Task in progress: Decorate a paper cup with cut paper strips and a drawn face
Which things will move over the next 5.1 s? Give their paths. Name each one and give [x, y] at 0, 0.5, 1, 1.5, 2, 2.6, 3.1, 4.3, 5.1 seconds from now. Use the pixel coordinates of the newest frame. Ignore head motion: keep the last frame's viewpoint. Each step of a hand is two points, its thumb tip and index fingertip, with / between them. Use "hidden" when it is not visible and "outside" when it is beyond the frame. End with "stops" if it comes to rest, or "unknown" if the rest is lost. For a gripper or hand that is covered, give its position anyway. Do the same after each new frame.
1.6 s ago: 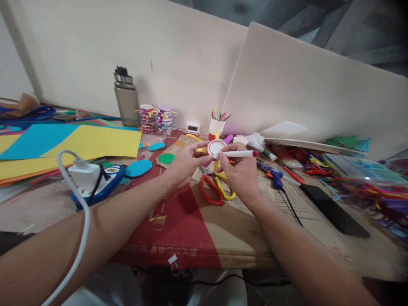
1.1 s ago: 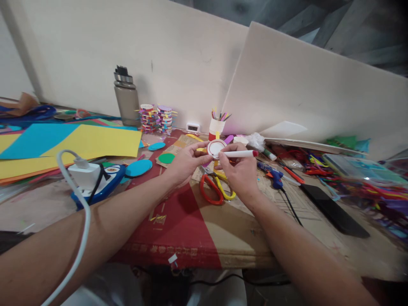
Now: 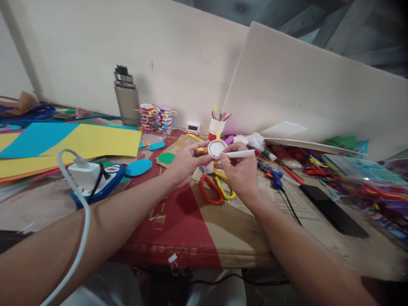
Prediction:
paper cup with purple and yellow strips: [217, 149] [217, 149] [215, 146] [207, 144] [210, 148] [213, 150] [213, 148] [209, 145] [217, 150]
white marker with red end: [240, 154] [240, 154] [249, 153] [240, 150] [234, 153] [234, 151] [235, 152] [240, 147] hidden
left hand: [216, 158]/[215, 143] [217, 158]/[216, 143] [215, 154]/[212, 141] [210, 155]/[204, 143] [216, 158]/[209, 146] [211, 149]/[210, 146] [210, 150]/[207, 147] [206, 149]/[202, 145] [197, 133]/[209, 148]
right hand: [220, 154]/[224, 155] [221, 155]/[224, 155] [227, 149]/[229, 150] [227, 147]/[230, 141] [220, 150]/[224, 143] [221, 149]/[223, 143] [222, 148]/[222, 143] [228, 144]/[231, 138] [223, 149]/[226, 147]

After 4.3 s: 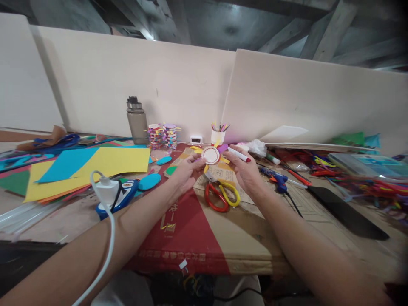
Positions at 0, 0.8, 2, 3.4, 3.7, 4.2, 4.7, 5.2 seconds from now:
paper cup with purple and yellow strips: [211, 156] [219, 160] [213, 162] stops
white marker with red end: [238, 155] hidden [238, 157] [235, 168] stops
left hand: [208, 160]/[204, 156] [199, 147]/[211, 158] [213, 161]/[212, 162] [215, 161]/[217, 157] stops
right hand: [227, 154]/[230, 147] [224, 158]/[226, 156] [225, 156]/[226, 150] [221, 162]/[220, 161] stops

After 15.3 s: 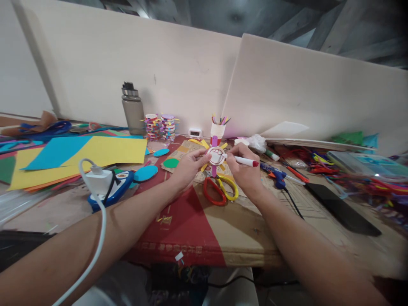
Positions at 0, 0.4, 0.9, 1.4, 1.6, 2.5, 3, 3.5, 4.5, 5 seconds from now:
right hand: [230, 156]/[230, 160] [230, 156]/[230, 159] [229, 156]/[229, 159] [227, 156]/[228, 161] [227, 156]/[228, 162] [228, 159]/[229, 164] stops

